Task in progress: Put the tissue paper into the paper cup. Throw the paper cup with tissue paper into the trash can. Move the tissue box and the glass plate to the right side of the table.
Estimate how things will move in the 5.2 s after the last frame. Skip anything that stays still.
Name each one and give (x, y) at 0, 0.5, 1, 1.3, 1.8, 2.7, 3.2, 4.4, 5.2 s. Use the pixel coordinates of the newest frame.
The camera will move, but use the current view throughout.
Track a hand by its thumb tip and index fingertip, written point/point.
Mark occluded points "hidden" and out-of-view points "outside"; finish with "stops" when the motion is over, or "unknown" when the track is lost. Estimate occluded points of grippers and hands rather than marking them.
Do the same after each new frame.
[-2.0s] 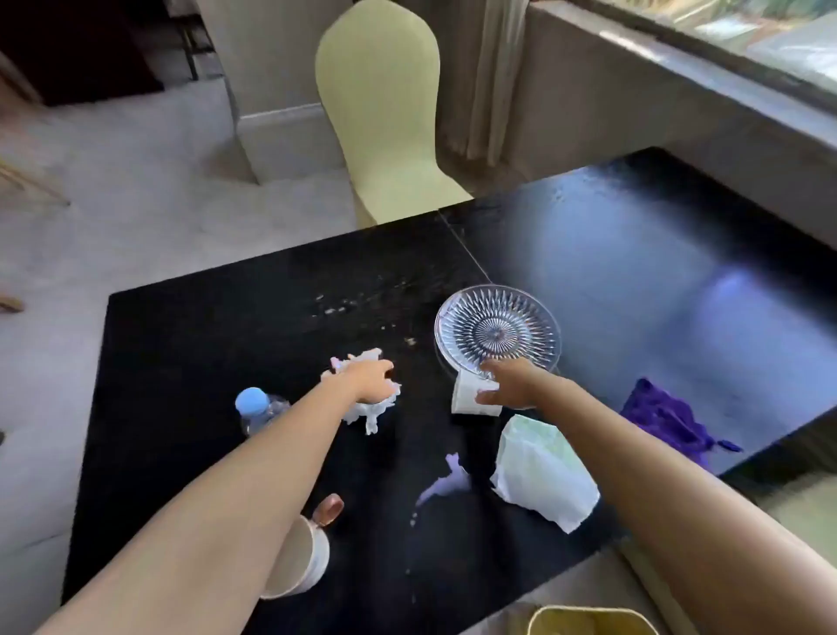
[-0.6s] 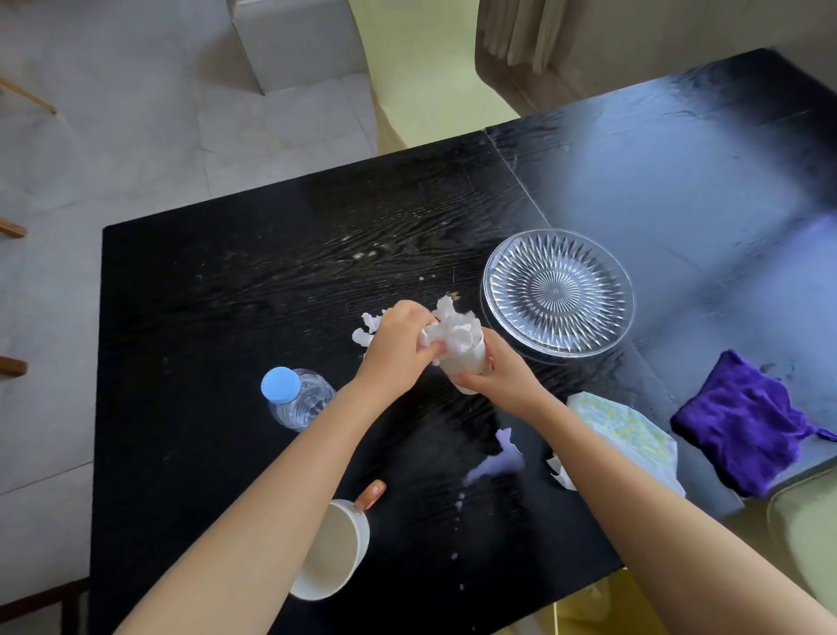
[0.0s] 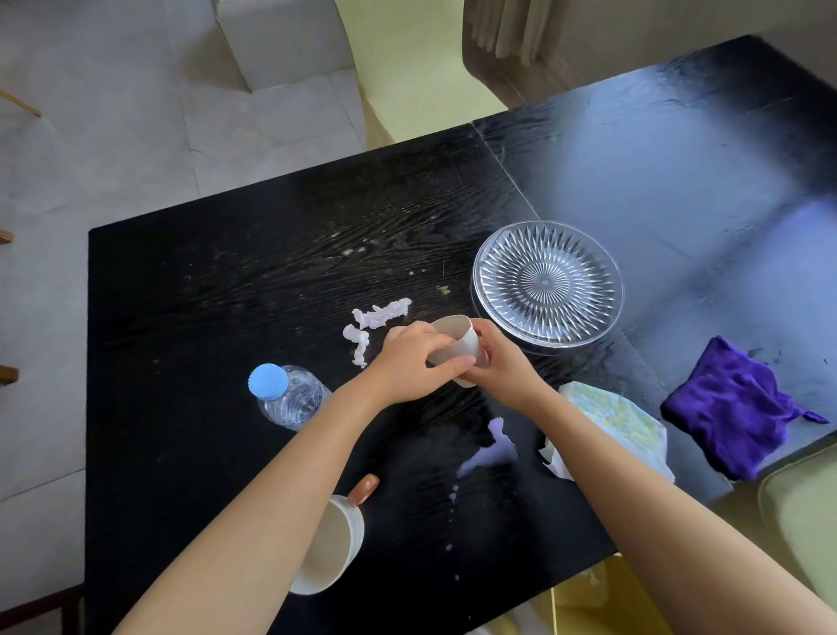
crumpled white tissue: (451, 324) (458, 327) (466, 327) (480, 331) (575, 389) (806, 530) (696, 587) hidden hidden
torn white tissue scraps: (374, 319) (381, 314) (399, 307) (420, 310) hidden hidden hidden hidden hidden
white paper cup: (459, 347) (476, 352) (484, 353) (496, 356) (561, 344) (739, 523) (662, 580) (560, 574) (560, 574)
soft green and white tissue pack: (611, 432) (611, 432) (611, 432) (611, 432) (611, 432) (611, 432) (611, 432) (611, 432) (619, 449)
left hand: (466, 359)/(456, 353) (378, 362)/(377, 321) (387, 322)/(397, 307) (422, 312)/(425, 317) (570, 340)/(567, 329) (803, 548)/(815, 507) (710, 513)/(712, 462) (689, 520)/(714, 464) (606, 419)/(597, 374)
right hand: (446, 364)/(454, 330) (466, 364)/(474, 326) (475, 365)/(484, 329) (487, 368)/(499, 332) (549, 357)/(566, 328) (804, 547)/(803, 515) (696, 608)/(704, 596) (652, 597)/(660, 576) (681, 460)/(704, 478)

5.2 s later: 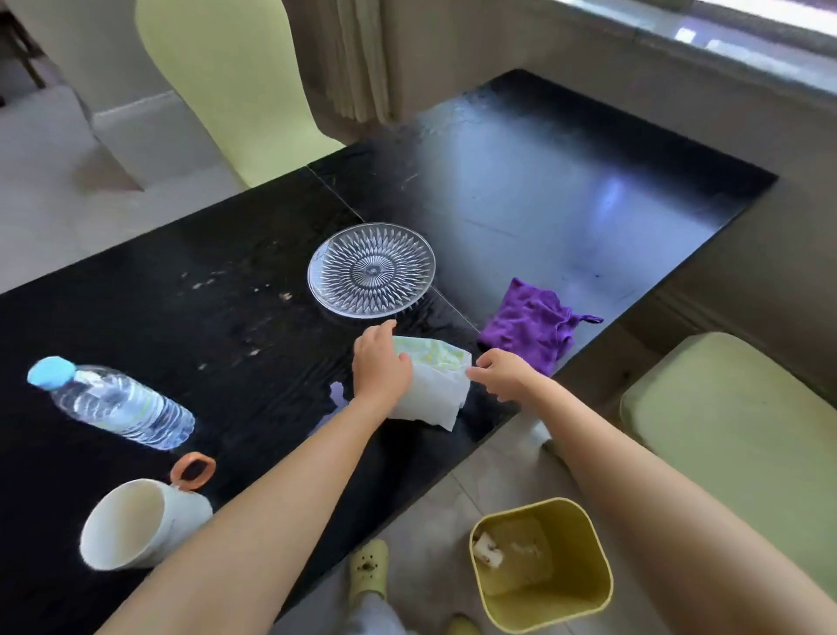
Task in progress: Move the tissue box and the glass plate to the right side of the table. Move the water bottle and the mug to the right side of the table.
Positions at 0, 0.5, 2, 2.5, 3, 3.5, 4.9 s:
soft green and white tissue pack: (426, 378) (426, 369) (411, 214) (440, 212) stops
clear patterned glass plate: (371, 270) (371, 270) (515, 186) (525, 180) stops
water bottle with blue cap: (120, 405) (120, 405) (120, 405) (120, 405) (120, 405) (120, 405) (148, 392)
cream mug with orange handle: (144, 522) (144, 522) (144, 522) (144, 522) (144, 522) (144, 522) (134, 508)
left hand: (397, 352)/(389, 320) (399, 344)/(394, 343) (392, 209)/(377, 211) (426, 211)/(408, 222) (404, 215)/(399, 230) (273, 265)/(269, 279) (165, 555)/(135, 472)
right hand: (469, 370)/(481, 376) (452, 361)/(460, 362) (548, 212)/(543, 206) (545, 215)/(546, 209) (489, 204)/(490, 210) (325, 259)/(342, 256) (129, 419)/(139, 376)

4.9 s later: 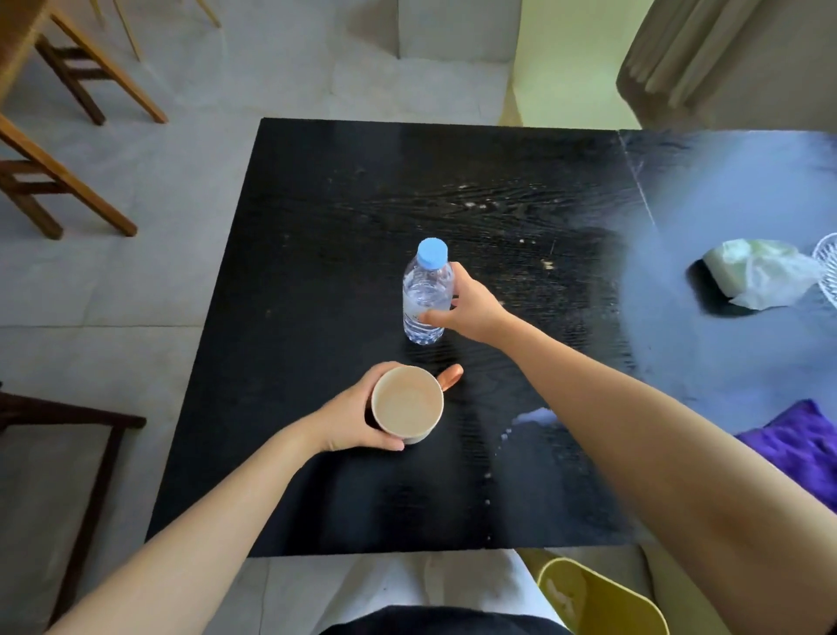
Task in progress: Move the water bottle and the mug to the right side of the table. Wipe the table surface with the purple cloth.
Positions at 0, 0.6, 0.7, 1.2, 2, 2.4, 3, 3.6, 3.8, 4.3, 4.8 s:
water bottle with blue cap: (428, 295) (658, 266) (721, 265) outside outside outside stops
cream mug with orange handle: (408, 403) (556, 315) (610, 301) outside outside outside stops
purple cloth: (798, 448) (798, 448) (798, 448) (798, 448) (798, 448) (798, 448) (818, 472) (684, 478) (577, 495) (498, 496) (521, 465)
left hand: (402, 451)/(409, 368) (553, 358)/(556, 276) (606, 343)/(614, 261) outside outside (813, 365)/(791, 316) (805, 458)/(794, 454) (649, 490)/(655, 467) (535, 502)/(543, 479) (455, 462)/(455, 437) (437, 389)/(425, 350)
right hand: (417, 315)/(431, 278) (641, 284)/(668, 248) (703, 284)/(738, 251) outside outside outside outside (737, 462)/(752, 468) (626, 489)/(629, 488) (556, 476)/(571, 466) (477, 451)/(493, 414)

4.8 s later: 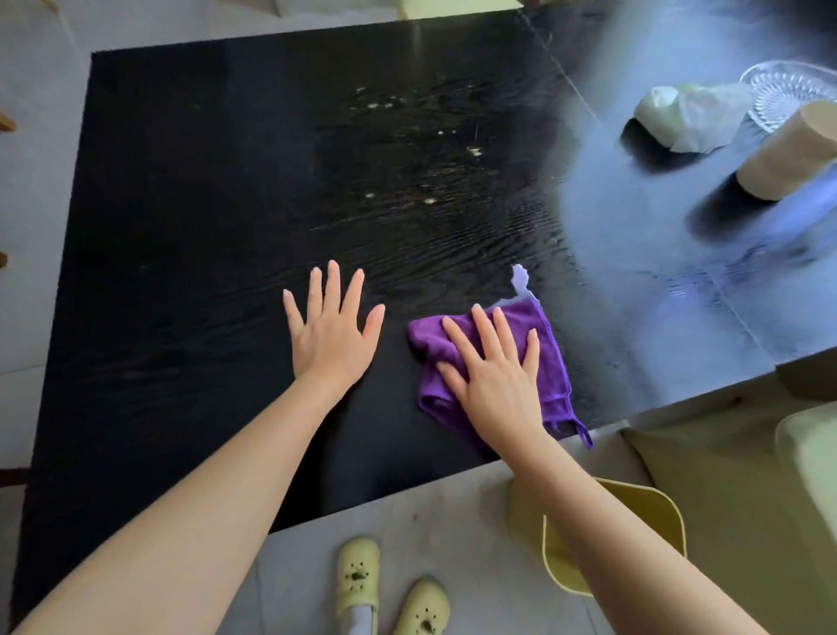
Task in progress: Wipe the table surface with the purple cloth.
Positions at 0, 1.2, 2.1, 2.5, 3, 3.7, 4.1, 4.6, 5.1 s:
purple cloth: (492, 367) (498, 239) (465, 175) (588, 168) (569, 207) (543, 322) (708, 299) (612, 375) (355, 446)
left hand: (375, 308)/(353, 270) (389, 277)/(362, 240) (444, 274)/(400, 236) (449, 274)/(403, 240) (444, 277)/(400, 242) (498, 419)/(444, 379) (500, 421)/(444, 374) (491, 421)/(452, 370) (301, 437)/(290, 392)
right hand: (438, 363)/(448, 320) (473, 230)/(497, 217) (449, 168)/(453, 152) (574, 160)/(575, 146) (543, 210)/(544, 191) (537, 336)/(517, 309) (697, 310)/(692, 281) (583, 375)/(590, 345) (331, 462)/(329, 413)

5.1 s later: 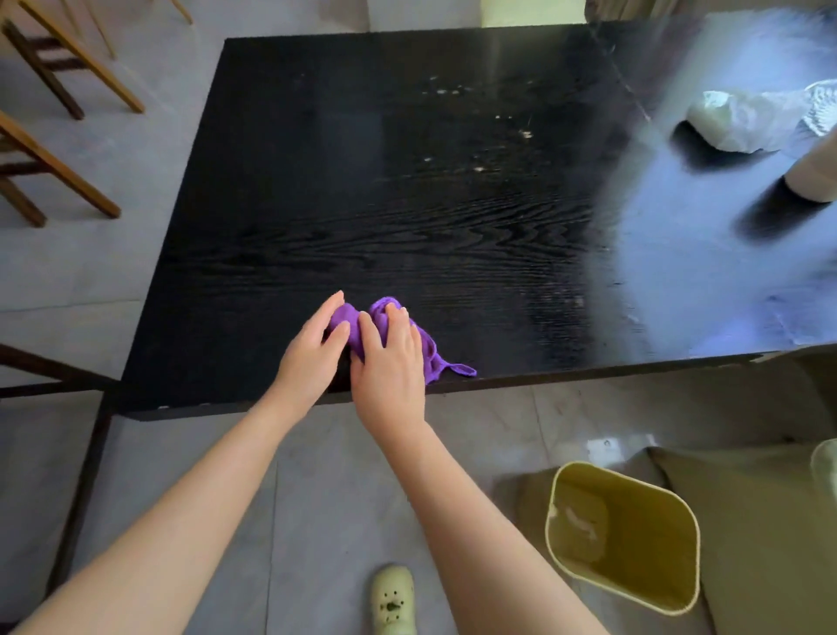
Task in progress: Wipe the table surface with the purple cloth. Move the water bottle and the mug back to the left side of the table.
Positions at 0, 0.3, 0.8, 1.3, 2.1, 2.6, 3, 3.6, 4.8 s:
water bottle with blue cap: outside outside outside outside outside outside outside outside (632, 62)
cream mug with orange handle: (815, 170) (815, 170) (815, 170) (815, 170) (815, 170) (815, 170) (815, 170) outside (527, 100)
purple cloth: (386, 340) (332, 369) (384, 375) (736, 194) outside outside outside stops
left hand: (344, 321)/(340, 289) (303, 346)/(285, 319) (364, 361)/(372, 352) (632, 190)/(629, 169) outside outside (792, 232)/(794, 224) outside (547, 113)/(520, 66)
right hand: (364, 350)/(368, 313) (344, 351)/(331, 312) (401, 360)/(429, 343) (777, 185)/(762, 171) outside outside outside outside (618, 93)/(624, 64)

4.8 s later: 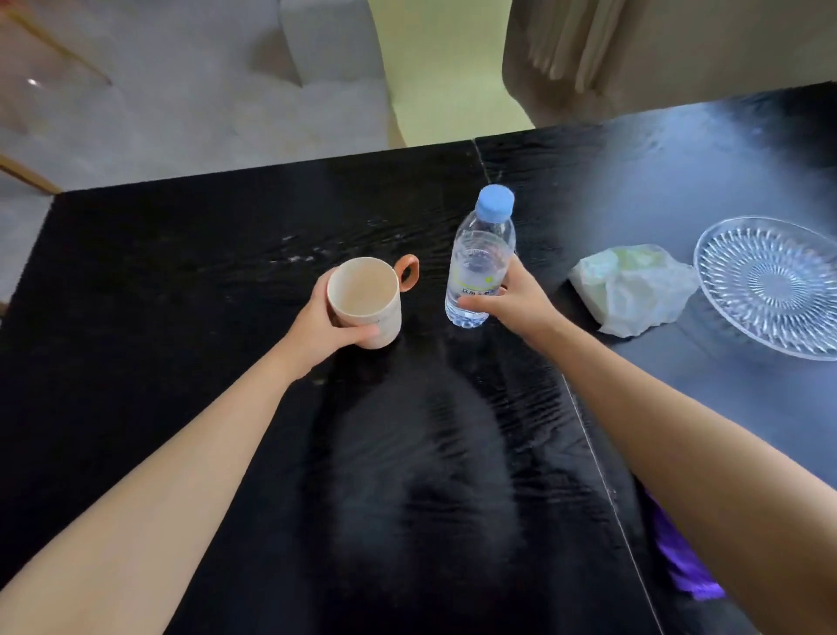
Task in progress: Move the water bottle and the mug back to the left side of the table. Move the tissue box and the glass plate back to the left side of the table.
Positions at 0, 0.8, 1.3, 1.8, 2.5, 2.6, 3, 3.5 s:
soft green and white tissue pack: (633, 288) (633, 288) (633, 288) (639, 286) (615, 314) (583, 331) (392, 434) (345, 443)
clear patterned glass plate: (777, 287) (777, 287) (777, 287) (784, 285) (755, 293) (730, 297) (557, 358) (508, 388)
water bottle with blue cap: (479, 261) (469, 242) stops
cream mug with orange handle: (366, 301) (349, 278) stops
left hand: (379, 332)/(350, 268) (362, 322)/(320, 309) (564, 320)/(548, 310) (609, 287)/(583, 261) (577, 320)/(562, 296) (549, 341)/(533, 317) (376, 459)/(351, 431) (347, 457)/(311, 458)
right hand: (460, 307)/(472, 259) (481, 299)/(502, 261) (661, 322)/(661, 330) (791, 335)/(781, 344) (807, 360)/(801, 355) (785, 369)/(796, 369) (636, 441)/(628, 435) (555, 468)/(550, 471)

